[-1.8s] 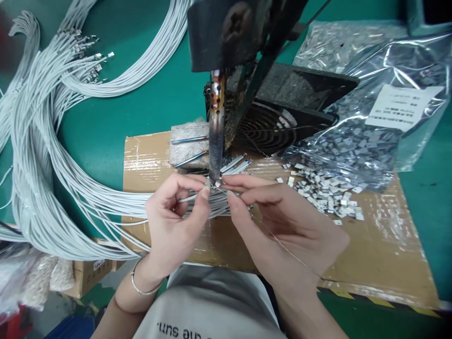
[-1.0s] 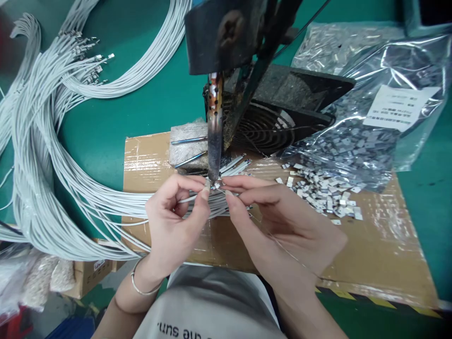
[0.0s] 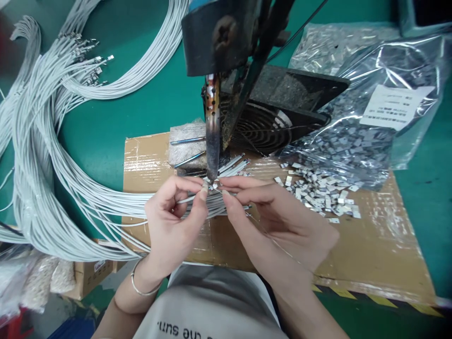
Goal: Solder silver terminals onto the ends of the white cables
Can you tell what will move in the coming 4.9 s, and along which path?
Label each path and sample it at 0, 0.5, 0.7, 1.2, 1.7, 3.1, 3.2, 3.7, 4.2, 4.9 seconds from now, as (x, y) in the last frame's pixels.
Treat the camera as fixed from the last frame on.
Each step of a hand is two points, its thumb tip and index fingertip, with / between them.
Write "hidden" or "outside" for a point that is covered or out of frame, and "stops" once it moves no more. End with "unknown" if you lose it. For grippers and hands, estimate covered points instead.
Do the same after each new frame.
white cable with silver terminal: (191, 198) (191, 198) (191, 198) (191, 197) (191, 197) (190, 197) (190, 197) (190, 200) (195, 237) (198, 273)
thin solder wire: (270, 240) (270, 236) (270, 235) (272, 236) (272, 236) (269, 237) (269, 237) (268, 238) (269, 250) (278, 280)
left hand: (205, 190)/(206, 195) (206, 191)/(207, 197) (206, 191)/(207, 196) (205, 191)/(206, 195) (205, 191)/(206, 195) (205, 190)/(206, 194) (205, 191)/(206, 195) (207, 191)/(207, 197) (212, 226)/(211, 234) (215, 259)/(217, 264)
right hand: (226, 197)/(228, 205) (227, 196)/(228, 203) (227, 194)/(228, 203) (225, 197)/(228, 202) (224, 196)/(227, 201) (225, 195)/(224, 200) (225, 195)/(224, 200) (226, 196)/(228, 205) (226, 208)/(230, 233) (224, 235)/(234, 260)

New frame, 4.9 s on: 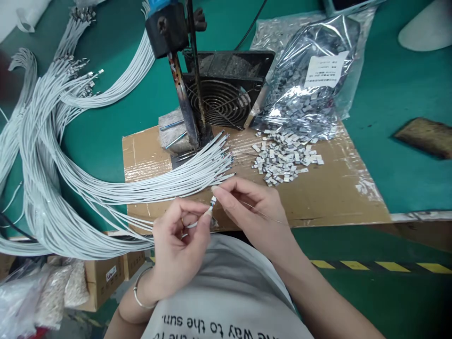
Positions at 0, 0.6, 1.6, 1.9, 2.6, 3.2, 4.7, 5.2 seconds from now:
white cable with silver terminal: (195, 223) (195, 226) (217, 219) stops
white cable: hidden hidden hidden (199, 215) (198, 210) stops
small silver terminal: hidden hidden hidden (296, 175) (272, 186) (236, 194) (220, 197) (239, 193)
thin solder wire: (254, 209) (258, 219) (345, 202) (357, 212) (339, 212) (286, 205) (267, 210) (288, 214)
left hand: (208, 213)/(209, 215) (209, 215)/(209, 219) (187, 202)/(191, 196) (193, 214)/(196, 216) (206, 204)/(210, 218) (210, 196)/(210, 199) stops
right hand: (210, 186)/(222, 208) (215, 193)/(224, 214) (351, 160)/(293, 171) (294, 176)/(293, 181) (274, 185)/(278, 184) (238, 192)/(238, 196) (223, 196)/(217, 202) (243, 192)/(231, 187)

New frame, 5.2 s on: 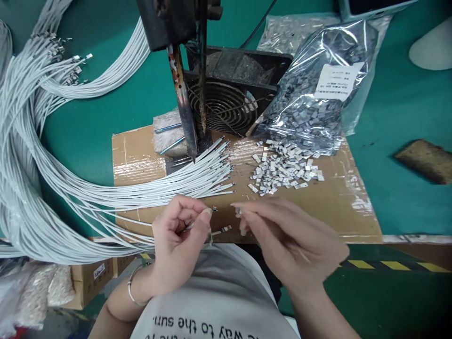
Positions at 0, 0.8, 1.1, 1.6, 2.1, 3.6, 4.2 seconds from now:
white cable: (194, 223) (198, 225) (197, 226) (193, 223) (194, 223) (178, 194) (178, 186)
small silver terminal: (238, 211) (217, 214) (215, 216) (228, 203) (218, 204) (200, 175) (199, 166)
thin solder wire: (291, 242) (270, 246) (262, 243) (274, 217) (274, 218) (262, 216) (259, 207)
left hand: (207, 209)/(207, 218) (209, 210)/(211, 218) (210, 211)/(205, 219) (207, 205)/(207, 215) (208, 209)/(208, 217) (195, 180)/(191, 186) (195, 172)/(192, 176)
right hand: (241, 208)/(231, 206) (222, 214)/(217, 219) (222, 214)/(214, 221) (231, 200)/(227, 200) (222, 200)/(222, 203) (219, 189)/(222, 193) (216, 182)/(222, 186)

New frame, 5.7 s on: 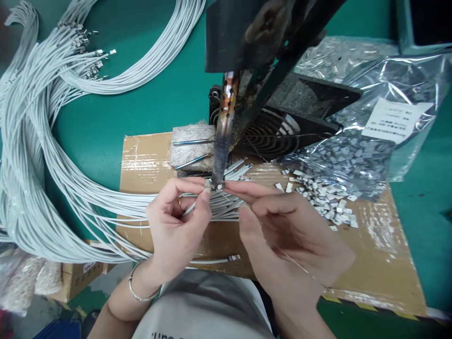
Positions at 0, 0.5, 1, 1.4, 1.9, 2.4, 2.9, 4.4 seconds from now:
white cable: (191, 207) (191, 207) (190, 208) (190, 208) (189, 209) (190, 208) (194, 218) (193, 214)
small silver terminal: (219, 186) (219, 187) (218, 187) (218, 187) (218, 188) (218, 188) (222, 198) (224, 199)
thin solder wire: (285, 253) (284, 254) (282, 254) (283, 256) (283, 256) (283, 256) (275, 243) (291, 249)
left hand: (215, 189)/(210, 199) (215, 188)/(209, 198) (213, 189)/(208, 199) (215, 187)/(207, 199) (214, 187)/(206, 198) (210, 190)/(208, 199) (214, 203)/(212, 209) (214, 203)/(211, 211)
right hand: (235, 210)/(246, 221) (236, 208)/(245, 220) (235, 205)/(243, 218) (237, 205)/(242, 219) (231, 208)/(241, 219) (235, 205)/(240, 220) (229, 190)/(232, 209) (261, 197)/(246, 182)

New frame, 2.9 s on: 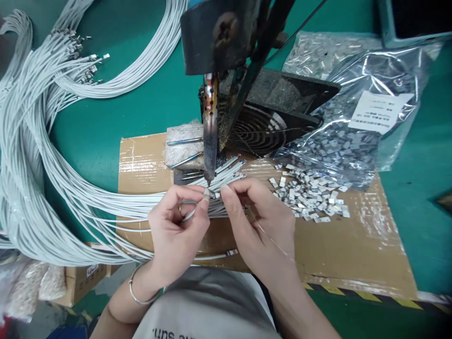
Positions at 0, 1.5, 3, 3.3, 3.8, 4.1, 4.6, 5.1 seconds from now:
white cable: (190, 215) (189, 212) (186, 203) stops
small silver terminal: (216, 195) (218, 195) (212, 186) stops
thin solder wire: (267, 235) (282, 240) stops
left hand: (208, 199)/(207, 206) (209, 200)/(206, 208) (206, 192)/(203, 199) stops
right hand: (223, 187)/(226, 205) (253, 192)/(239, 178) (231, 202)/(240, 214) (228, 203)/(237, 213) stops

